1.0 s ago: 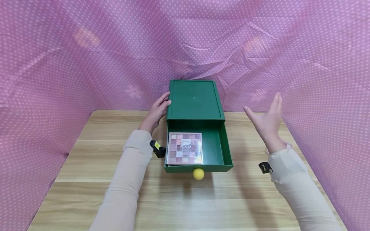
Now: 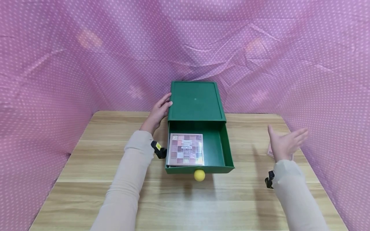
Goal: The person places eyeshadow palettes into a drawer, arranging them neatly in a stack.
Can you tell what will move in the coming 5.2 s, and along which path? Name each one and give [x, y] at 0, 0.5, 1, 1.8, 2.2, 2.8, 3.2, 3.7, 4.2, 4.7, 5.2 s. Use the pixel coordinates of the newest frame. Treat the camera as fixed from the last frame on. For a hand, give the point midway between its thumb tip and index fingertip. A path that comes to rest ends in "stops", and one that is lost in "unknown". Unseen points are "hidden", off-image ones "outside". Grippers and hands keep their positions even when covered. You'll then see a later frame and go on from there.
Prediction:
pink eyeshadow palette: [272, 150] [272, 150] [272, 150] [278, 146] [276, 145] [278, 150] [276, 149] [276, 149] [271, 146] [266, 137] [265, 129]
right hand: [285, 127] [286, 141] [283, 149] [278, 151] [276, 153] [276, 156] [277, 158] [277, 158] [273, 151] [269, 142] [266, 136]

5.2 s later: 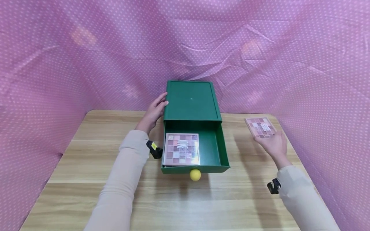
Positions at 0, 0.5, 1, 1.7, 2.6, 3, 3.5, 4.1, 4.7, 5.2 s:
pink eyeshadow palette: [261, 128] [256, 112] [243, 103] [214, 114] [190, 137] [187, 143] [184, 147] stops
right hand: [261, 136] [257, 122] [246, 113] [221, 122] [201, 138] [198, 143] [193, 146] [190, 148] [193, 139] [195, 145]

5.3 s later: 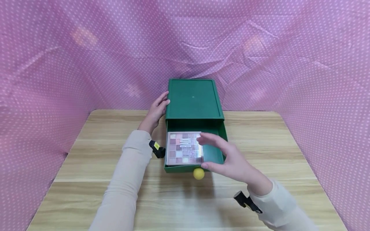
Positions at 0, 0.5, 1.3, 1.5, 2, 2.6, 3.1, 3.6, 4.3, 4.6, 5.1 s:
pink eyeshadow palette: [185, 148] [185, 148] [185, 148] [185, 148] [185, 148] [185, 148] [186, 147] [187, 140] [185, 131] [185, 128] [184, 125]
green drawer with yellow knob: [199, 148] [199, 148] [199, 148] [199, 148] [199, 148] [200, 148] [200, 147] [201, 143] [199, 137] [197, 135] [197, 132]
right hand: [198, 150] [189, 183] [186, 196] [190, 191] [194, 183] [194, 177] [195, 174] [196, 166] [194, 152] [192, 148] [192, 142]

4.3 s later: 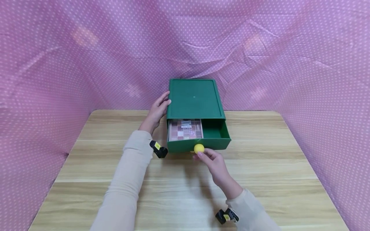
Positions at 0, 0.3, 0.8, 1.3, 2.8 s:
green drawer with yellow knob: [199, 135] [198, 133] [197, 131] [196, 128] [196, 125]
right hand: [194, 151] [193, 146] [192, 140] [191, 134] [180, 151]

